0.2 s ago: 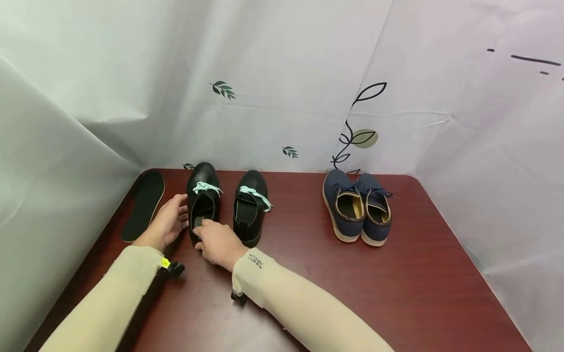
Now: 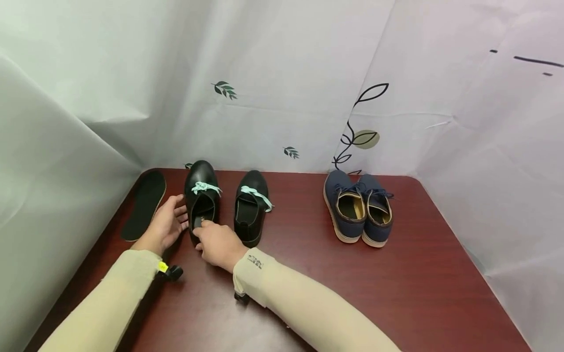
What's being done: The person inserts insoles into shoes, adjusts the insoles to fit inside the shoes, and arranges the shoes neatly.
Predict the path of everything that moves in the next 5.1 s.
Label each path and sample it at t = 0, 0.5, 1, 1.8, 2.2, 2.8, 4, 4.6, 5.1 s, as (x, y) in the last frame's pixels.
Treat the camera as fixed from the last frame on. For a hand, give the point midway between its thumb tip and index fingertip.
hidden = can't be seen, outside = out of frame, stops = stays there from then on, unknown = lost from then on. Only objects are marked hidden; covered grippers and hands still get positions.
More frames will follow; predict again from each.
black leather shoe with mint laces: (203, 199) (197, 197) (216, 193) (282, 216) (298, 231) (297, 238) (295, 242) stops
left hand: (178, 195) (167, 194) (181, 193) (254, 220) (281, 233) (281, 237) (281, 239) (280, 240) (274, 242)
right hand: (190, 247) (196, 253) (217, 258) (282, 286) (293, 291) (289, 286) (292, 230) stops

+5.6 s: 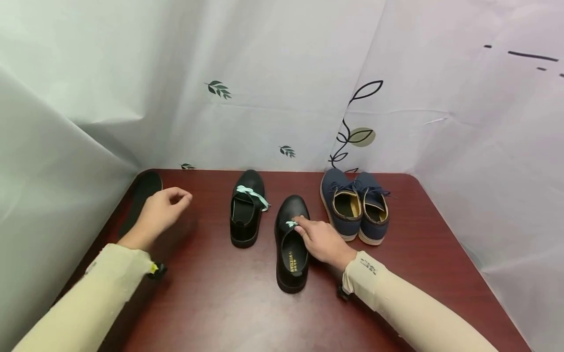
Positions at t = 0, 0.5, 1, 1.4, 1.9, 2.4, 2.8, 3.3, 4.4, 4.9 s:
black insole with blue underside: (139, 202) (142, 205) (145, 207) (151, 215) (156, 217) (155, 222) (156, 231) (175, 236) (249, 294) (270, 291)
left hand: (184, 198) (137, 196) (143, 206) (148, 210) (154, 210) (154, 217) (149, 223) (168, 227) (253, 273) (273, 273)

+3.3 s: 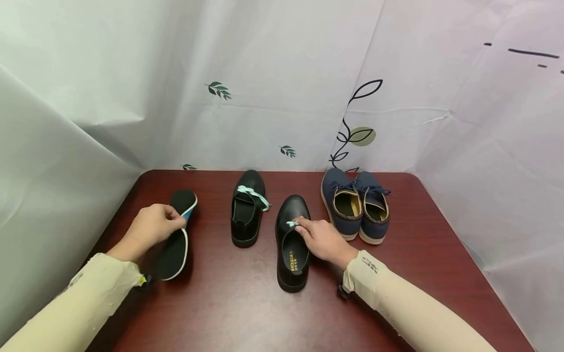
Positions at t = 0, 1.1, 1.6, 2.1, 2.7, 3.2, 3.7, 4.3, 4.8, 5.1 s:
black leather shoe with mint laces: (293, 242) (294, 241) (293, 232) stops
black insole with blue underside: (176, 236) (248, 292) (269, 289) (286, 277) (293, 266) (295, 271) (294, 279) (292, 292) (287, 288) (284, 286)
left hand: (170, 226) (253, 272) (273, 272) (286, 266) (289, 258) (289, 260) (288, 264) (285, 271) stops

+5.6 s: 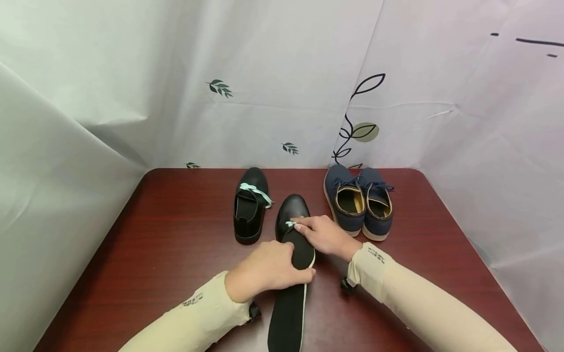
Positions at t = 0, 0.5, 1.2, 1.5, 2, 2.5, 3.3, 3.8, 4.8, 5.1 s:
black insole with blue underside: (292, 291) (287, 278) (290, 273) (294, 266) (296, 269) (294, 262) (297, 258) stops
left hand: (297, 270) (285, 259) (290, 262) (292, 251) (304, 252) (296, 258) (305, 268) (294, 265) stops

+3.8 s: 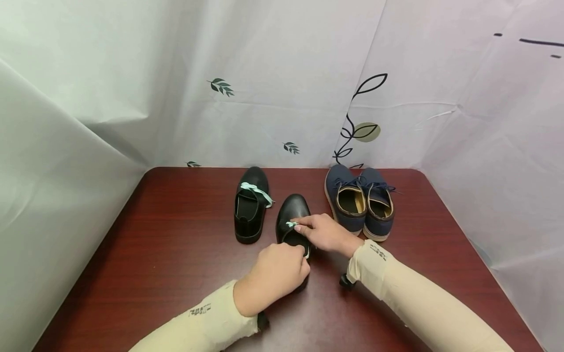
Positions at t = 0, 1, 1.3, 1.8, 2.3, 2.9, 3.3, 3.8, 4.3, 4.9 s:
left hand: (295, 265) (298, 263) (298, 262) (301, 246) (299, 247) (293, 247) (298, 265) (301, 271) (303, 270) (295, 278)

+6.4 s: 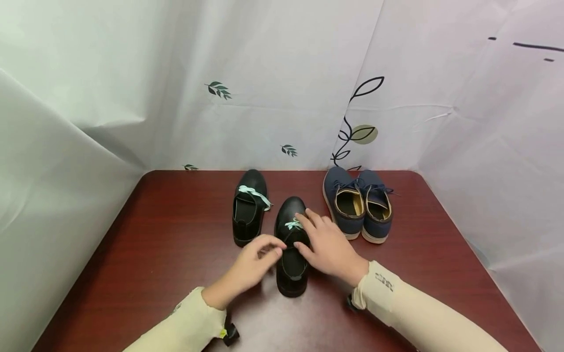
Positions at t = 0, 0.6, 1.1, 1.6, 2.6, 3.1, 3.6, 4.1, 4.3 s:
black leather shoe with mint laces: (292, 244) (294, 242) (291, 225) (242, 195) (209, 194) (219, 202) stops
black insole with blue underside: (293, 262) (294, 257) (293, 251) (250, 226) (211, 215) hidden hidden hidden hidden
left hand: (281, 254) (269, 239) (267, 227) (214, 201) (185, 199) (202, 206) (206, 208) (223, 203) (225, 202)
right hand: (290, 232) (284, 295) (284, 289) (243, 261) (206, 247) (205, 235) (214, 242) (265, 236) (296, 220)

